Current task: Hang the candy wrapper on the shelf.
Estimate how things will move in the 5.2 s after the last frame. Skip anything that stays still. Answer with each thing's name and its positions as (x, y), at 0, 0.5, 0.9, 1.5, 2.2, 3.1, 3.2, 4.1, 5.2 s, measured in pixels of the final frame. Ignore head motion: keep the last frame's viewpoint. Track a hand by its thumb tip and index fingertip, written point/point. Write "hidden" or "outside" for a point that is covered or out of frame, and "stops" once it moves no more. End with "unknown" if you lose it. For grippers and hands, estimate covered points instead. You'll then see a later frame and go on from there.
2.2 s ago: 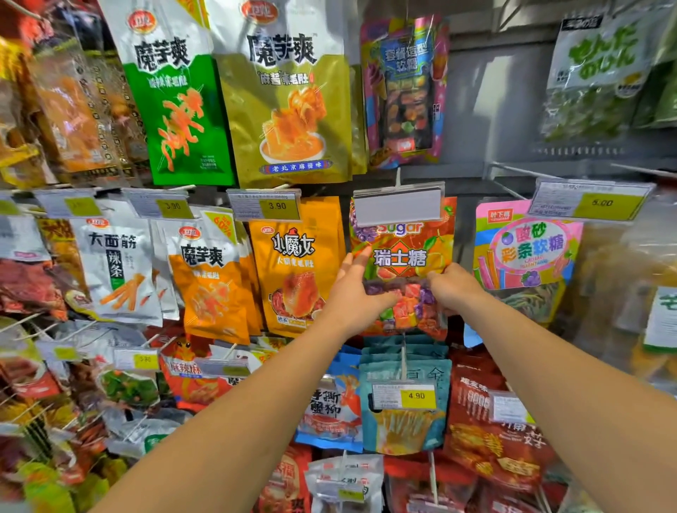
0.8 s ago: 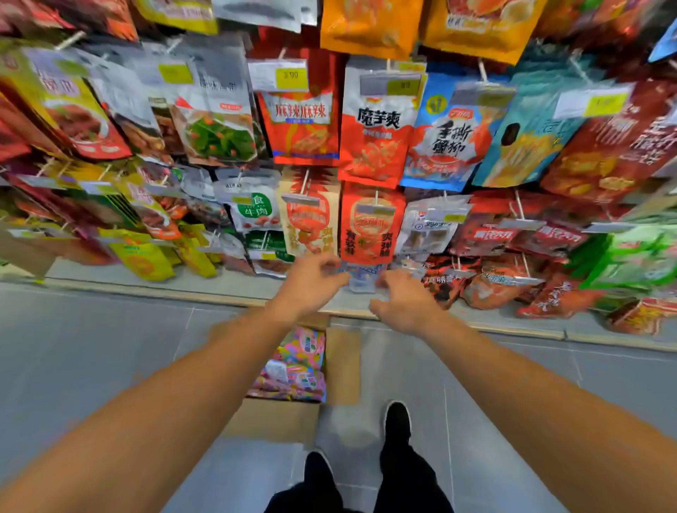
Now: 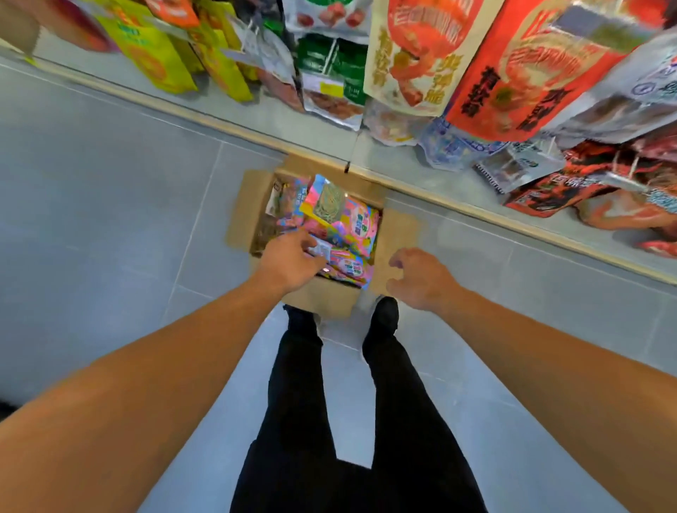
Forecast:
pink rainbow strip gummy bag: (338, 260) (327, 249) (335, 257) (339, 243) (555, 108) outside outside hidden hidden
left hand: (322, 260)/(315, 249) (306, 245)/(308, 238) (314, 250)/(325, 235) (317, 219)/(313, 216) (416, 226)/(475, 186) unknown
right hand: (388, 281)/(391, 263) (351, 266)/(356, 252) (358, 257)/(355, 260) (363, 222)/(366, 218) (453, 145)/(424, 154) unknown

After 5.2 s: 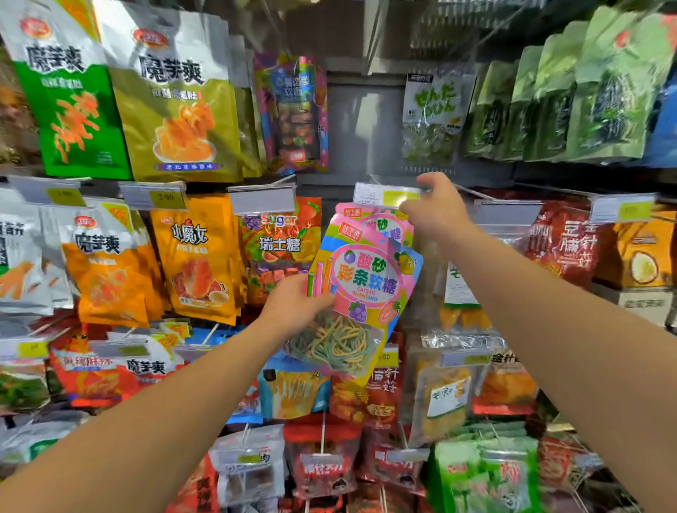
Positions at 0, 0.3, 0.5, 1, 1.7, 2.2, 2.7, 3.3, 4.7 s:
pink rainbow strip gummy bag: (354, 298) (367, 292) (370, 284) (377, 279) (373, 280) (368, 267) (377, 250) stops
clear price tag holder: (387, 197) (386, 184) (390, 176) (389, 175) (388, 175) (387, 200) stops
left hand: (335, 293)/(334, 292) (349, 281)/(351, 283) (352, 276)/(354, 271) (362, 266)/(364, 264) (359, 263)/(361, 264) (361, 262)/(357, 266) (320, 307)/(311, 300) outside outside
right hand: (404, 204)/(416, 180) (409, 188)/(409, 189) (419, 170)/(419, 196) (421, 166)/(425, 193) (419, 166)/(423, 194) (403, 238)/(411, 220) (342, 324)/(346, 311) outside outside

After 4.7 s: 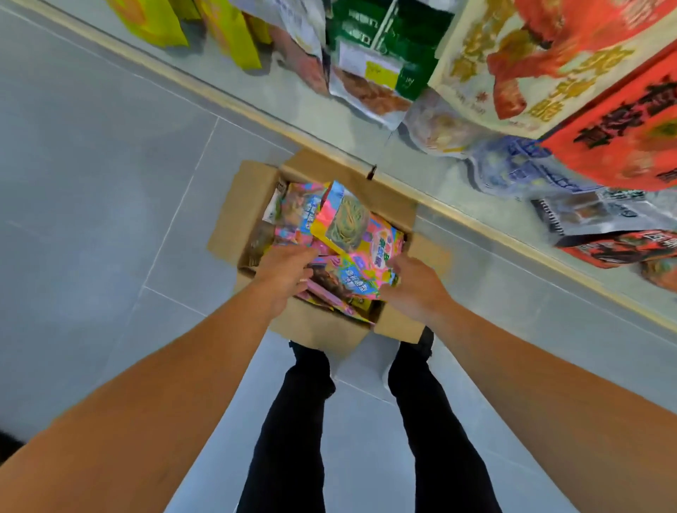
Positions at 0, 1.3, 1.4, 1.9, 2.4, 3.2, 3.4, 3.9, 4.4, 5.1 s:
pink rainbow strip gummy bag: (358, 233) (349, 236) (363, 242) (404, 264) hidden hidden hidden hidden hidden hidden
left hand: (321, 252)/(320, 253) (340, 289)/(342, 272) (353, 298)/(354, 281) (318, 278)/(311, 265) (666, 503)/(669, 439) unknown
right hand: (380, 288)/(386, 263) (370, 247)/(389, 250) (364, 253)/(361, 252) (400, 300)/(397, 276) outside unknown

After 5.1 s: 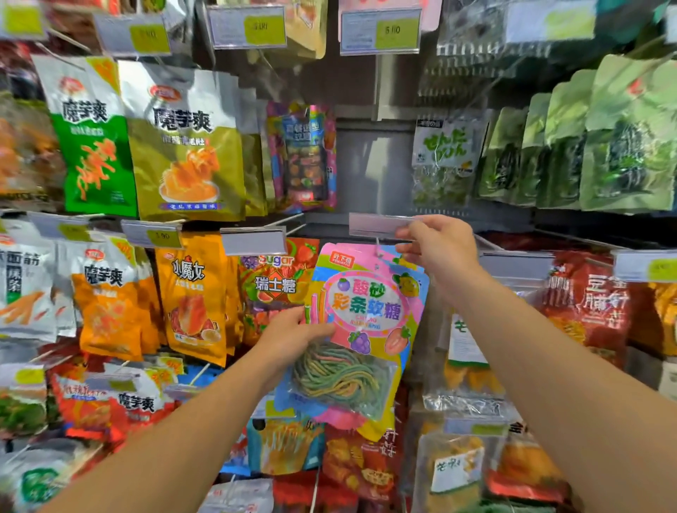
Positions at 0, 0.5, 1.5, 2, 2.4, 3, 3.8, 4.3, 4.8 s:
pink rainbow strip gummy bag: (354, 336) (369, 325) (378, 323) (373, 313) (366, 306) stops
clear price tag holder: (381, 225) (382, 221) (383, 224) (379, 248) stops
left hand: (335, 326)/(335, 322) (350, 306)/(351, 307) (360, 302)/(357, 307) (358, 306)/(361, 310) (341, 325)/(331, 339) (262, 439)/(266, 429) outside outside outside
right hand: (413, 231)/(405, 228) (419, 225)/(405, 230) (416, 230)/(405, 236) (410, 284)/(416, 268) (358, 363)/(368, 346) (287, 467)/(307, 436) outside outside outside

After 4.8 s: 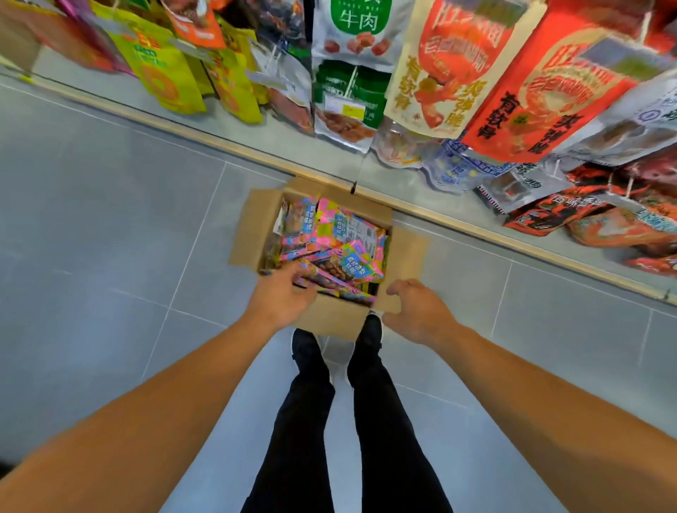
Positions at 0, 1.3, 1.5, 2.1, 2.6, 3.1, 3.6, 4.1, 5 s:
pink sushi-shaped gummy bag: (330, 283) (334, 269) (342, 258) (316, 214) (608, 137) hidden hidden hidden hidden
left hand: (314, 289)/(309, 272) (320, 271)/(320, 259) (328, 271)/(328, 249) (308, 231)/(299, 236) (564, 181)/(519, 181) unknown
right hand: (384, 314)/(389, 289) (359, 278)/(355, 276) (365, 268)/(362, 265) (381, 227)/(424, 160) (590, 211)/(569, 185) unknown

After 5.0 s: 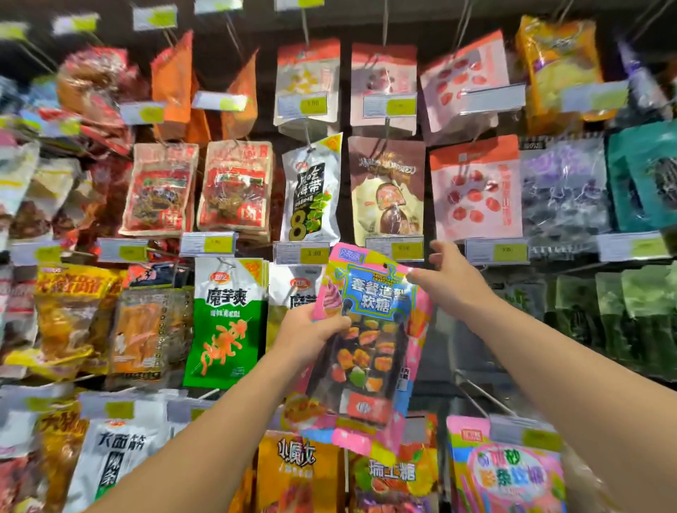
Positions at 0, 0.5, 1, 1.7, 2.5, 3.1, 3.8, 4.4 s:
pink sushi-shaped gummy bag: (360, 347) (370, 346) (400, 336) (399, 336) (391, 330) (366, 334) hidden hidden
clear price tag holder: (395, 249) (393, 230) (391, 226) (394, 248) (394, 248) (394, 248) hidden hidden
left hand: (348, 323)/(349, 317) (356, 320)/(354, 316) (379, 306)/(379, 305) (379, 314)/(377, 316) (363, 319)/(359, 324) (348, 405)/(344, 383) outside unknown
right hand: (408, 273)/(423, 244) (420, 233)/(413, 218) (412, 228)/(413, 209) (408, 331)/(432, 303) (400, 335)/(425, 328) (361, 438)/(382, 397) unknown

